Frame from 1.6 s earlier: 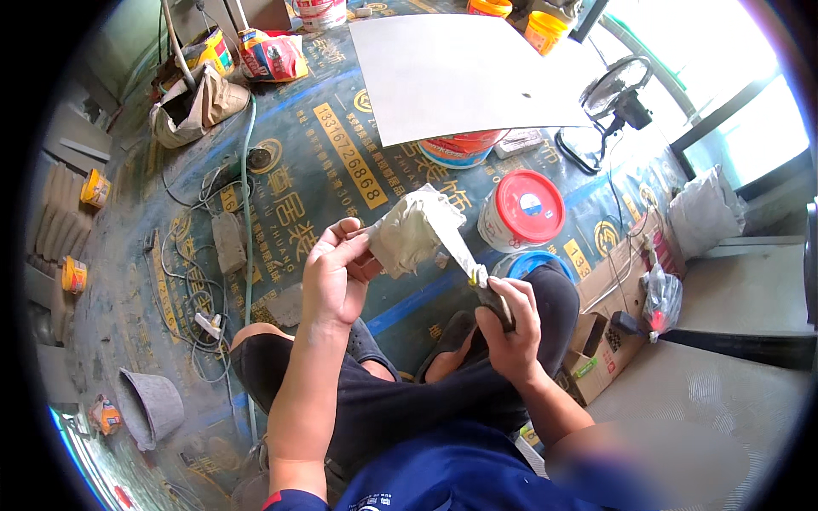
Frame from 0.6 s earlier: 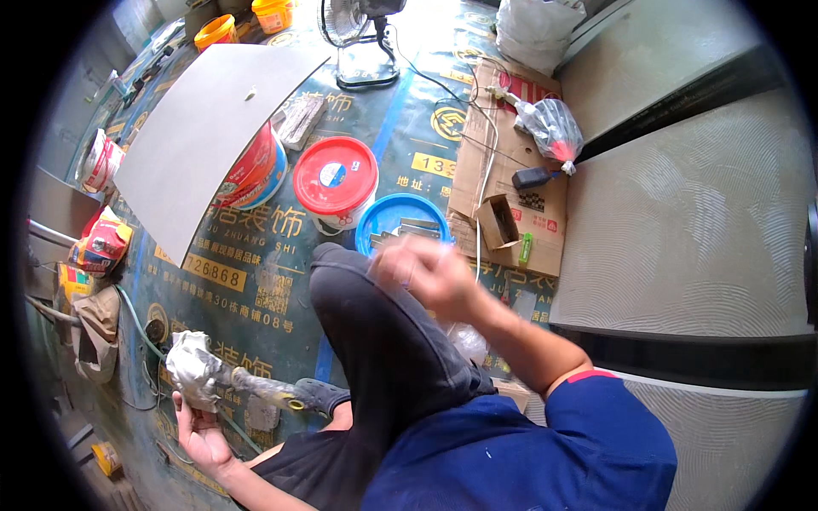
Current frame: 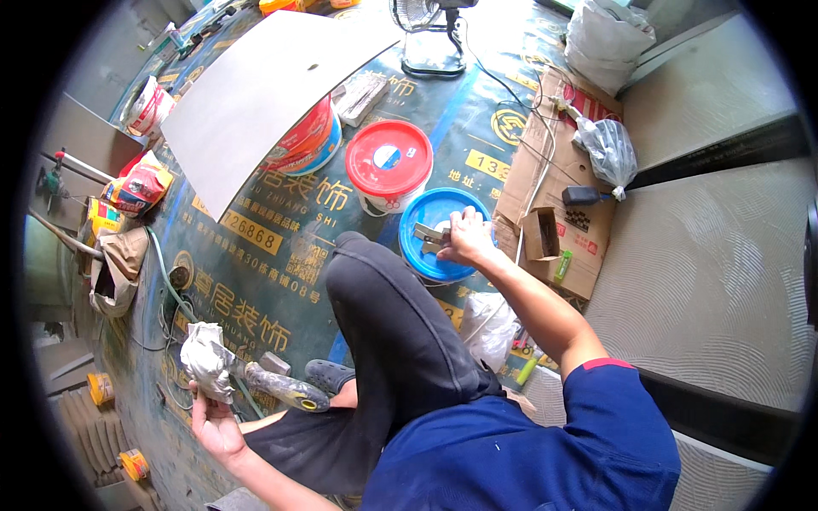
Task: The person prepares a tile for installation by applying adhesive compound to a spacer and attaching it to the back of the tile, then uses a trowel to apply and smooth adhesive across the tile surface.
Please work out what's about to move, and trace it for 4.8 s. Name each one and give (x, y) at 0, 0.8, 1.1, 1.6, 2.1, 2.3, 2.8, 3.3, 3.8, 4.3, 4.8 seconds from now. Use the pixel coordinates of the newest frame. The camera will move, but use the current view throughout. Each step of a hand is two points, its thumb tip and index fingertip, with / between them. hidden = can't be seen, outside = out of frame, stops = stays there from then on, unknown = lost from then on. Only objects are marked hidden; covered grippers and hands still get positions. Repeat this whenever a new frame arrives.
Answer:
small square plate with white adhesive: (207, 359) (221, 355) (226, 350) (171, 372) hidden hidden hidden hidden hidden hidden hidden
putty knife with black and yellow handle: (277, 385) (288, 374) (279, 364) (174, 368) hidden hidden hidden hidden hidden hidden hidden
bunch of metal tile brackets: (432, 236) (429, 248) (397, 269) (281, 347) hidden hidden hidden hidden (107, 447) hidden hidden
left hand: (195, 400)/(191, 381) (208, 389)/(206, 370) (213, 392)/(206, 377) (174, 411)/(169, 400) unknown
right hand: (442, 256)/(456, 222) (443, 254)/(439, 241) (465, 233)/(462, 222) (344, 160)/(346, 170) unknown

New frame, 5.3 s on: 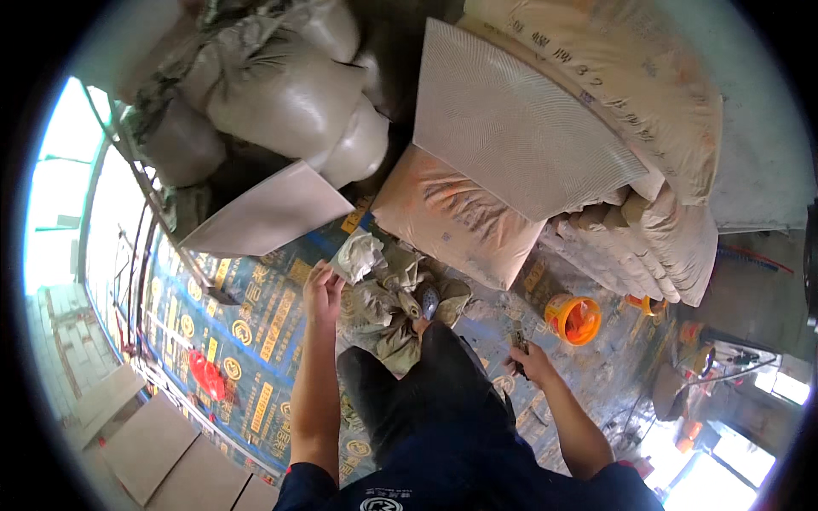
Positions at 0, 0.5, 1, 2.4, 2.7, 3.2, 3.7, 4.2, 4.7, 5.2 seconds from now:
small square plate with white adhesive: (358, 255) (415, 201) (426, 186) stops
putty knife with black and yellow handle: (401, 294) (437, 233) (445, 217) (435, 210) stops
bunch of metal tile brackets: (518, 351) (489, 362) (445, 267) (421, 211) (423, 206) (423, 206) (419, 207) (413, 203) (410, 197) (395, 192)
left hand: (326, 270)/(323, 261) (396, 207)/(393, 204) (410, 185)/(409, 184) (420, 204)/(429, 204) (426, 206)/(428, 200) (423, 204)/(430, 202) (411, 201)/(424, 201) (422, 204)/(423, 204) (416, 199)/(420, 198) (403, 192)/(404, 192)
right hand: (510, 349)/(509, 350) (482, 364)/(479, 371) (436, 271)/(432, 277) (429, 221)/(429, 220) (435, 214)/(436, 214) (436, 214)/(432, 217) (438, 211)/(434, 210) (426, 216)/(427, 209) (421, 218)/(424, 220) (444, 205)/(446, 207)

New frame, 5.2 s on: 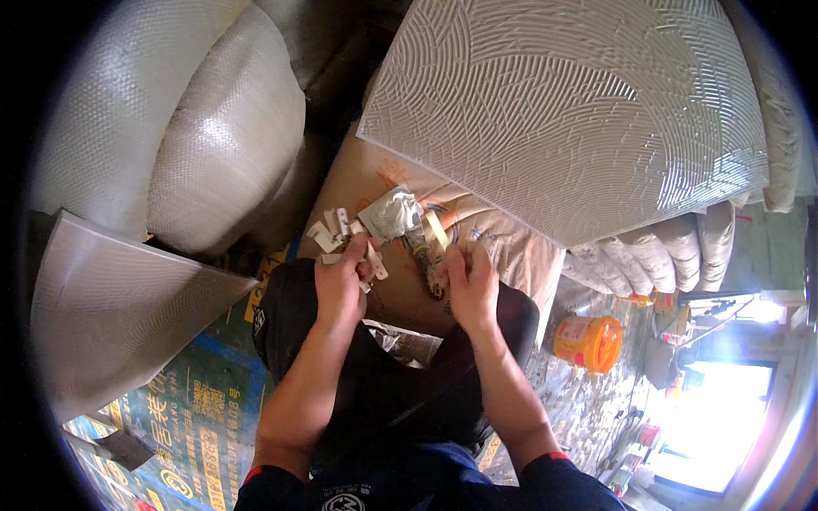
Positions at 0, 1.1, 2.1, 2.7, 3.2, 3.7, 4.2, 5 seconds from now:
bunch of metal tile brackets: (343, 240) (333, 228) (349, 236) (352, 236) (358, 238) (364, 241) (403, 262) (329, 224)
flat metal tile bracket: (437, 231) (441, 203) (776, 164) (775, 159) (775, 158) (776, 164) stops
left hand: (361, 238)/(361, 237) (355, 232)/(353, 237) (362, 225)/(364, 229) (364, 227)/(370, 231) (371, 230)/(375, 233) (371, 233)/(379, 251) (416, 266)/(418, 263) (340, 217)/(345, 222)
right hand: (453, 252)/(453, 253) (454, 222)/(445, 223) (763, 152)/(766, 148) (757, 147)/(767, 141) (753, 147)/(767, 144) (754, 153)/(771, 143) (474, 288)/(476, 278) (436, 247)/(436, 248)

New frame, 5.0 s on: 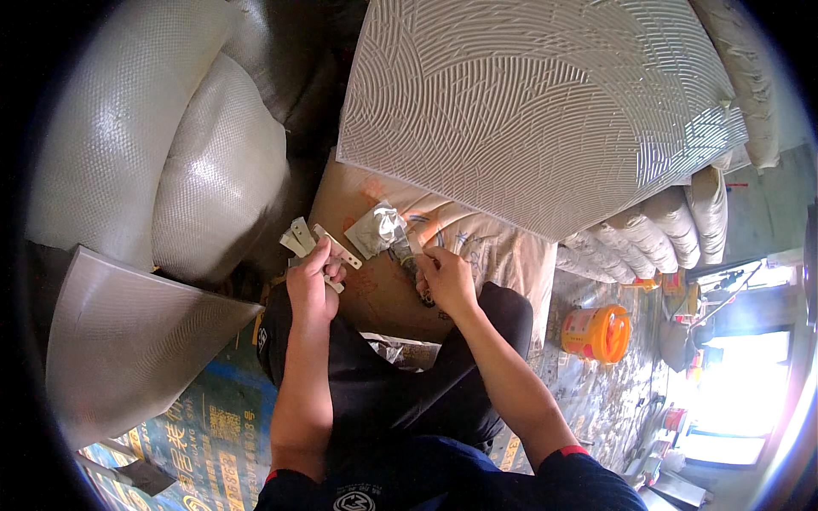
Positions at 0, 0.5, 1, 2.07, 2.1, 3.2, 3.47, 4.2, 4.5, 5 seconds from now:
bunch of metal tile brackets: (316, 247) (321, 247) (315, 246) (330, 244) (331, 243) (342, 247) (348, 244) (359, 249) (354, 246) (355, 243)
flat metal tile bracket: (414, 244) (393, 250) (395, 249) outside outside outside hidden hidden hidden hidden
flat metal tile bracket: hidden hidden hidden hidden hidden hidden hidden (391, 249) (572, 22) outside
left hand: (325, 238)/(330, 243) (329, 240)/(333, 242) (323, 238)/(327, 242) (342, 242)/(342, 247) (342, 243)/(342, 247) (354, 252)/(354, 251) (359, 248)/(357, 248) (383, 257)/(380, 251) (375, 255)/(374, 252) (377, 255)/(375, 250)
right hand: (421, 257)/(422, 257) (391, 256)/(393, 264) (409, 247)/(396, 250) unknown

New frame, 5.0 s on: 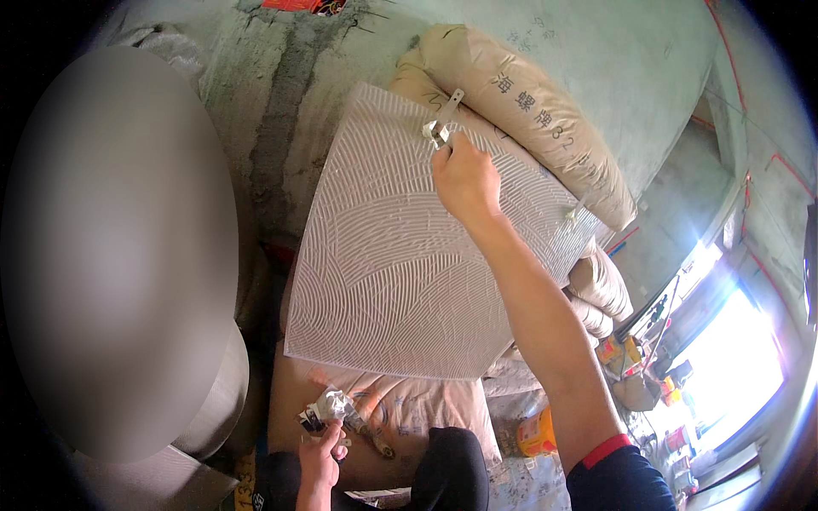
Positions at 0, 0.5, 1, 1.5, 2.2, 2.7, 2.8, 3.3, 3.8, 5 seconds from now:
flat metal tile bracket: (442, 139) (447, 135) (455, 127) (439, 135) (451, 137) (429, 159) (420, 156) (453, 142) (443, 145) (432, 144)
right hand: (443, 151)/(456, 156) (452, 139)/(459, 147) (455, 138)/(463, 140) (454, 141)/(467, 149) (465, 145)/(469, 163) (418, 174)/(405, 182) (413, 169)/(400, 180) (470, 151)/(475, 157) (467, 149)/(472, 146) (441, 168)/(447, 167)

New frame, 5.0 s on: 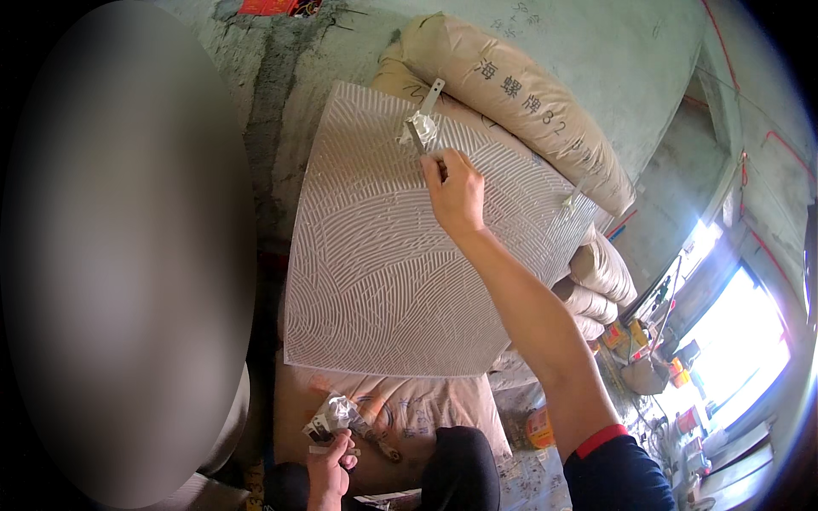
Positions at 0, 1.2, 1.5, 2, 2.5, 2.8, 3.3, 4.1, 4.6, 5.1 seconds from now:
bunch of metal tile brackets: (323, 433) (322, 434) (307, 439) (290, 450) (293, 439) (287, 441) outside outside outside outside
flat metal tile bracket: (417, 139) (513, 230) (422, 334) (349, 407) (349, 417) (353, 414) (355, 392) (246, 489) (123, 489) (109, 476)
left hand: (343, 437)/(344, 434) (338, 432)/(342, 431) (321, 439)/(325, 438) (302, 445)/(305, 448) (302, 434)/(307, 432) (296, 437)/(299, 432) outside outside outside outside
right hand: (428, 164)/(434, 161) (507, 247)/(501, 252) (434, 350)/(431, 348) (363, 414)/(361, 404) (355, 423)/(358, 430) (356, 420)/(359, 428) (373, 390)/(370, 400) (259, 483)/(257, 478) (129, 484)/(118, 471) (105, 457)/(100, 460)

